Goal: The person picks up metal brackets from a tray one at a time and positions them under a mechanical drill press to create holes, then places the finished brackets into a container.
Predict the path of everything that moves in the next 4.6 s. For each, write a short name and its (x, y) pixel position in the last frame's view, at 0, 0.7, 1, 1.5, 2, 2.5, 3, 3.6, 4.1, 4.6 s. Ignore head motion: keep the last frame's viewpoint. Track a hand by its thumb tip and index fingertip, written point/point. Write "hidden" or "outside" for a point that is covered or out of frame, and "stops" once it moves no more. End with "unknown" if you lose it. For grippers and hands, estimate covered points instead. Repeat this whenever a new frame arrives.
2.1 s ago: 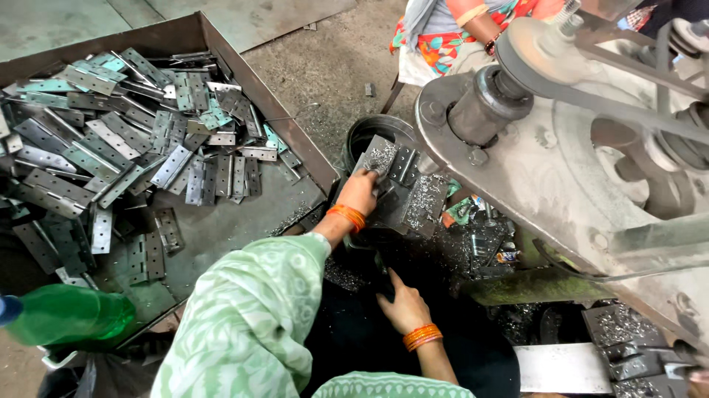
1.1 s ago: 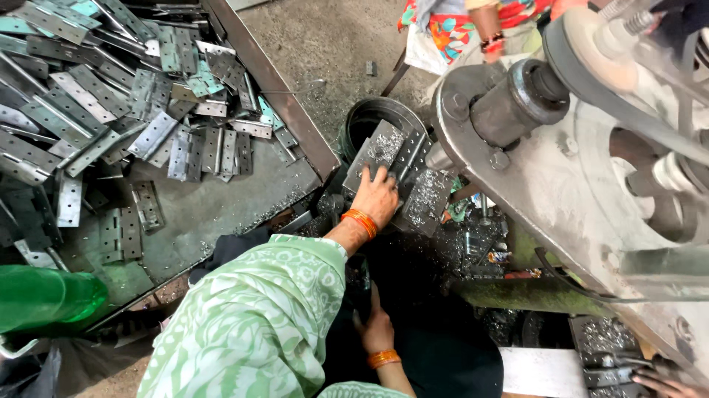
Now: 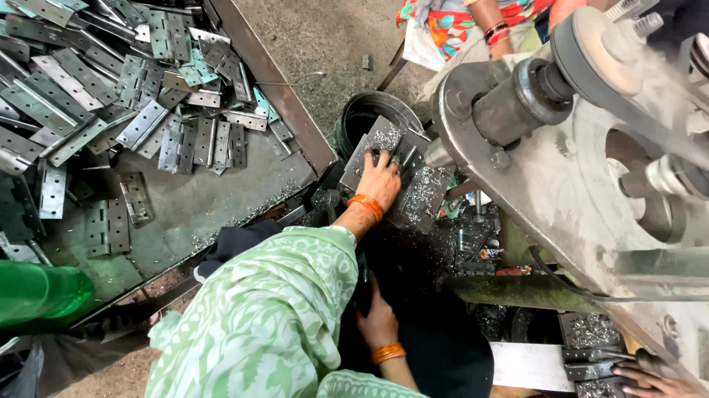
dark steel hinge: (407, 158) (407, 154) (408, 153) (392, 189) (392, 198) (420, 193) (394, 180) (395, 174) (396, 173) (401, 164)
bent metal drill press lever with black grip: (363, 265) (357, 269) (362, 264) (375, 249) (373, 254) (370, 252) (370, 252) (365, 260) stops
left hand: (393, 182)/(390, 178) (393, 182)/(391, 175) (393, 180)/(391, 170) (371, 221)/(372, 210) (382, 217)/(388, 204) (389, 186)/(388, 171) (379, 205)/(378, 198) (379, 197)/(379, 190) (379, 199)/(379, 192) (387, 188)/(385, 184)
right hand: (355, 305)/(374, 272) (346, 309)/(368, 281) (351, 304)/(371, 275) (368, 286)/(387, 258) (383, 274)/(398, 252) (431, 219)/(441, 213) (390, 248)/(397, 226) (354, 302)/(376, 264) (349, 306)/(371, 274) (350, 302)/(371, 270)

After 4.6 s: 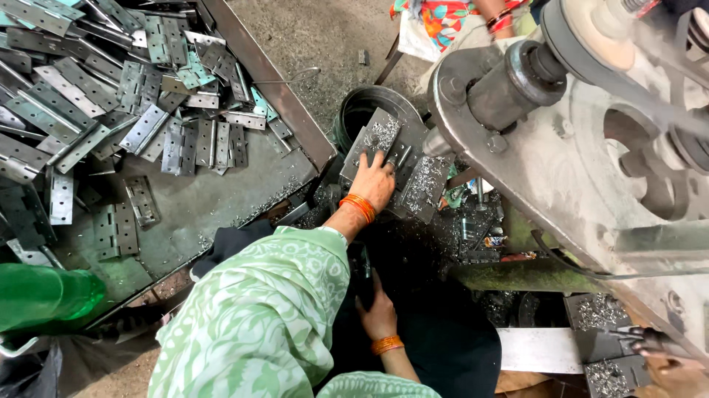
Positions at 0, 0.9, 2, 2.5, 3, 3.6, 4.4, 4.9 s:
dark steel hinge: (401, 161) (402, 155) (409, 142) hidden hidden hidden hidden hidden
brownish steel hinge: (142, 200) (142, 200) (142, 200) (142, 200) (142, 200) (142, 200) (191, 208) (183, 214)
greenish steel hinge: (115, 230) (115, 230) (115, 230) (115, 230) (121, 235) (199, 211) hidden hidden
bent metal drill press lever with black grip: (366, 260) (371, 251) (381, 246) (374, 250) (379, 243) stops
left hand: (388, 185)/(386, 181) (389, 192)/(387, 183) (397, 176)/(394, 165) (385, 167)/(386, 155) (191, 215)/(172, 205) (234, 212)/(234, 202) (231, 209)/(236, 185) (224, 207)/(222, 189)
right hand: (356, 300)/(376, 267) (365, 296)/(383, 261) (375, 285)/(390, 253) (366, 290)/(384, 259) (383, 284)/(399, 253) stops

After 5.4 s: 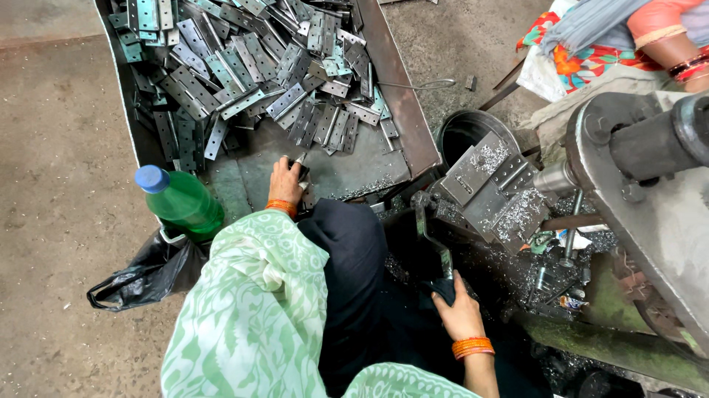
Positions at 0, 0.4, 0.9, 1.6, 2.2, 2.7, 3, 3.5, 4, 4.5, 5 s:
brownish steel hinge: (298, 169) (298, 169) (560, 161) (572, 170) (552, 166) (550, 163) (545, 164) (539, 161) (526, 146) (519, 155) (516, 159)
bent metal drill press lever with black grip: (444, 253) (441, 251) (433, 254) (437, 259) (437, 254) (426, 261) (434, 254) (422, 270) (419, 265) (429, 258) (424, 262)
left hand: (301, 184)/(300, 166) (295, 181)/(293, 161) (430, 164)/(430, 138) (457, 219)/(460, 215) (458, 216)/(465, 213) (457, 216)/(467, 211) (457, 213)/(467, 210) (455, 210)/(458, 203) (460, 201)/(460, 197) (464, 197)/(462, 195) (464, 198)/(464, 191)
right hand: (435, 295)/(457, 270) (431, 293)/(453, 269) (420, 292)/(443, 264) (422, 295)/(445, 267) (423, 292)/(447, 265) (409, 299)/(435, 271) (421, 289)/(445, 263) (404, 303)/(433, 277) (401, 300)/(428, 276) (417, 293)/(440, 268) (405, 299)/(433, 272)

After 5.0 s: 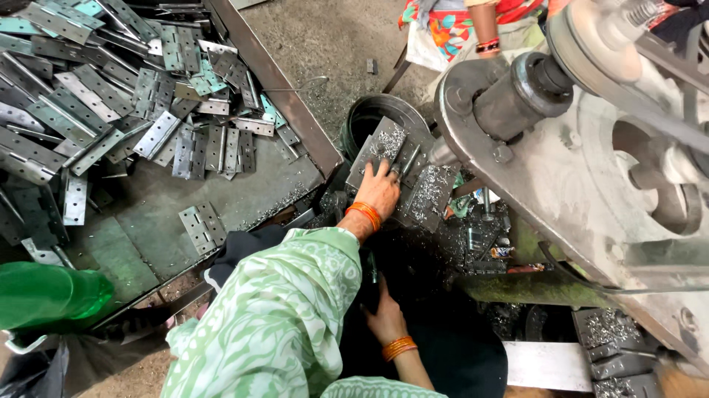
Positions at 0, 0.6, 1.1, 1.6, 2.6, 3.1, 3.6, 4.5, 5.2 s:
brownish steel hinge: (409, 161) (413, 152) (407, 180) (396, 204) (398, 200) (406, 180) (407, 177) (413, 164) (419, 156)
left hand: (393, 189)/(392, 182) (398, 182)/(396, 173) (389, 209)/(390, 198) (377, 229)/(382, 216) (385, 206)/(389, 191) (394, 199)/(393, 192) (395, 196)/(393, 191) (397, 184)/(398, 176) (399, 182)/(399, 172)
right hand: (362, 306)/(383, 270) (357, 308)/(378, 274) (374, 298)/(393, 263) (373, 302)/(392, 269) (400, 232)/(405, 215) (376, 304)/(396, 270) (376, 304)/(395, 269) (360, 310)/(382, 277) (357, 308)/(378, 275)

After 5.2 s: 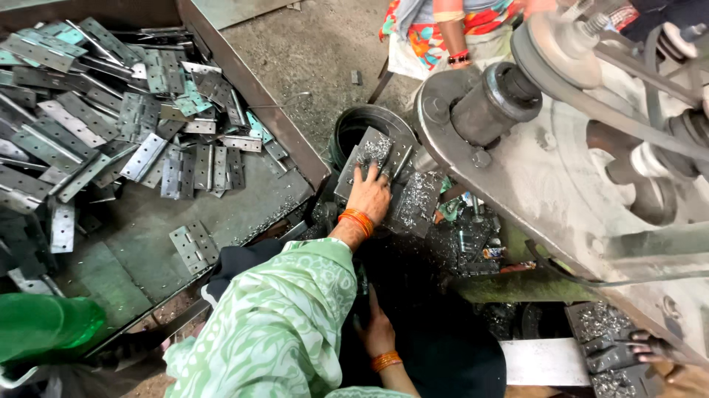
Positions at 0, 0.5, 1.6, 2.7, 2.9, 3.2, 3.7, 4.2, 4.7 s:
greenish steel hinge: (195, 247) (195, 247) (194, 218) (388, 186) (389, 184) (392, 178) (391, 177) (385, 177) (390, 174)
bent metal drill press lever with black grip: (363, 274) (360, 257) (356, 255) (363, 260) (357, 276) (362, 265) (359, 271) (355, 281) (362, 272)
left hand: (383, 190)/(383, 181) (230, 209)/(219, 191) (191, 214)/(155, 191) (365, 212)/(362, 206) (366, 213)/(363, 202) (369, 212)/(369, 202) (370, 205)/(371, 197) (372, 200)/(371, 192) (377, 195)/(375, 189)
right hand: (352, 316)/(371, 282) (358, 300)/(373, 266) (352, 300)/(370, 266) (360, 294)/(374, 265) (346, 319)/(368, 281) (356, 306)/(374, 271) (352, 317)/(371, 282) (345, 319)/(364, 286) (358, 310)/(372, 276)

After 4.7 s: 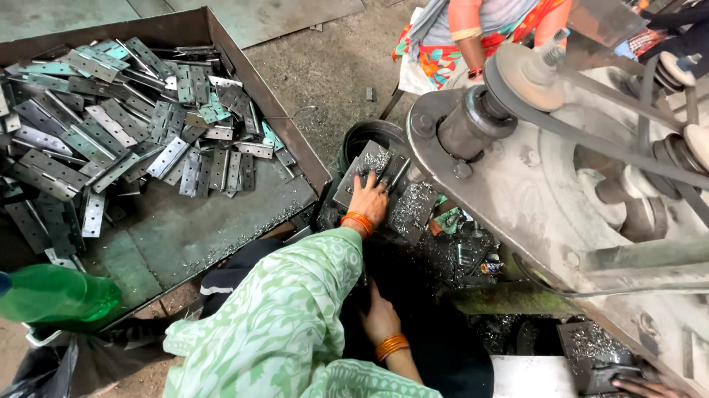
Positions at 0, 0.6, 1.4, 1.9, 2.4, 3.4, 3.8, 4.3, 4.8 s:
greenish steel hinge: (395, 177) (395, 170) (390, 182) (375, 206) (371, 216) (378, 201) (383, 191) (387, 181) (392, 178)
bent metal drill press lever with black grip: (363, 272) (366, 266) (367, 255) (363, 255) (369, 256) (364, 260) (360, 268) (363, 259) (366, 263)
left hand: (383, 198)/(382, 192) (382, 197)/(381, 191) (377, 208)/(374, 203) (361, 233)/(365, 218) (368, 220)/(364, 213) (371, 224)/(367, 212) (373, 213)/(372, 203) (377, 203)/(378, 195) (379, 194)/(382, 187)
right hand: (357, 308)/(373, 277) (360, 300)/(376, 269) (361, 294)/(377, 262) (357, 294)/(375, 264) (392, 249)/(407, 233) (368, 279)/(379, 253) (350, 308)/(371, 275) (361, 301)/(377, 267) (360, 301)/(376, 268)

